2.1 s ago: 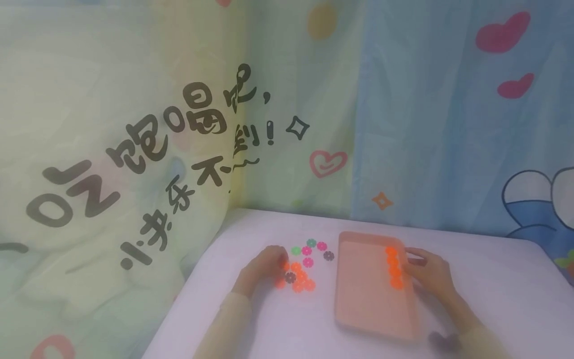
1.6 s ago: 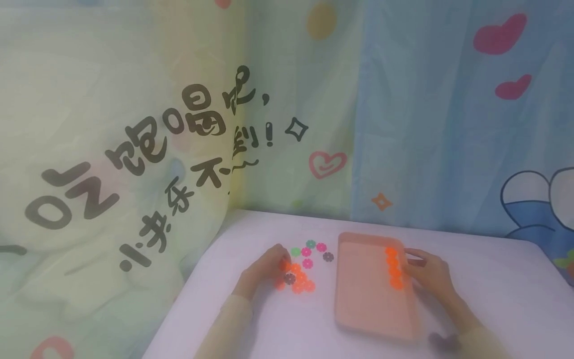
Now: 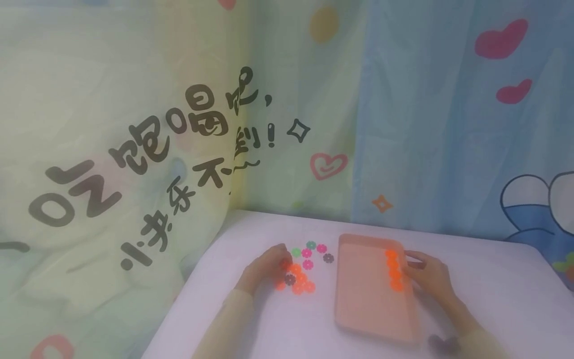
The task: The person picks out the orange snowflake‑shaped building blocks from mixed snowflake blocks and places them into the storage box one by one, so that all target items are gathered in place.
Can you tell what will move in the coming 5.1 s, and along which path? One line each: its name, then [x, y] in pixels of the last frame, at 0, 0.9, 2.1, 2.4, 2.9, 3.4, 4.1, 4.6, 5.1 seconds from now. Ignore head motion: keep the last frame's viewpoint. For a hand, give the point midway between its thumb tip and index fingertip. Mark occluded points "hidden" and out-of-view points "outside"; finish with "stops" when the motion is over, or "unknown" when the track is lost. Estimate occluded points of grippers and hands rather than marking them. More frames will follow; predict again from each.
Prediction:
orange snowflake block: [289, 267] [287, 265] [346, 254] [360, 251] [382, 256] [395, 252] [400, 264] [397, 279] [397, 292]
left hand: [298, 268] [297, 263] [353, 252] [366, 248] [389, 250] [400, 248] [408, 262] [402, 276] [401, 283]

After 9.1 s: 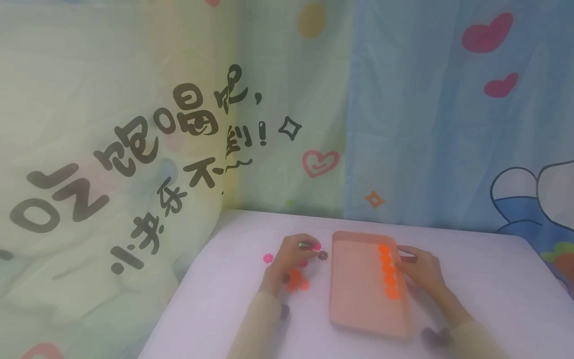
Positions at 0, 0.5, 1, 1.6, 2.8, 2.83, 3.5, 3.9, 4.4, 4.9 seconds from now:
orange snowflake block: [291, 268] [291, 268] [291, 268] [292, 268] [293, 265] [294, 265] [300, 255] [316, 253] [342, 259] [368, 279]
left hand: [325, 246] [310, 250] [304, 257] [300, 265] [304, 261] [304, 261] [309, 254] [324, 250] [349, 256] [372, 276]

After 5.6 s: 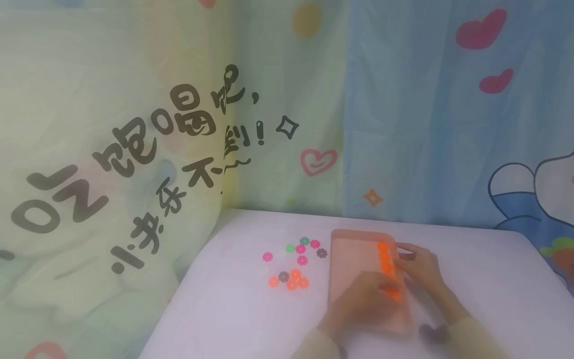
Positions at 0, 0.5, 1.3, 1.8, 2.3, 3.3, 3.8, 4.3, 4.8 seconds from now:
orange snowflake block: [392, 292] [397, 300] stops

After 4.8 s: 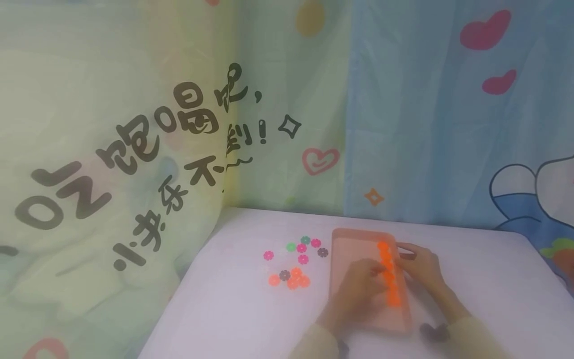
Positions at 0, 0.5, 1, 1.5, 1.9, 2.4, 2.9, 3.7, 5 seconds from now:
orange snowflake block: [305, 281] [305, 281] [305, 281] [305, 281] [304, 282] [305, 281] [309, 281] [324, 284] [323, 278]
left hand: [388, 272] [352, 246] [324, 255] [316, 271] [314, 273] [314, 272] [317, 271] [328, 275] [332, 274]

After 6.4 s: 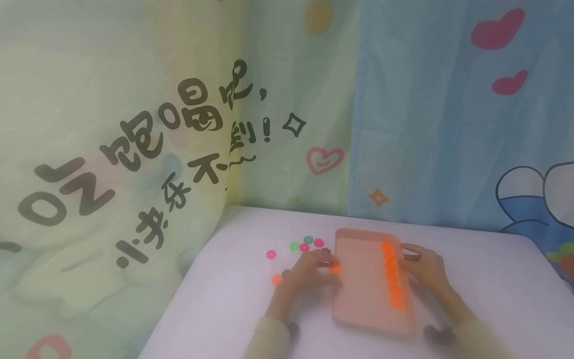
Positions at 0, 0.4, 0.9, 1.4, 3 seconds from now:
orange snowflake block: [335, 268] [356, 280] [378, 289] [386, 297] [406, 313]
left hand: [343, 266] [362, 276] [382, 285] [391, 294] [408, 306]

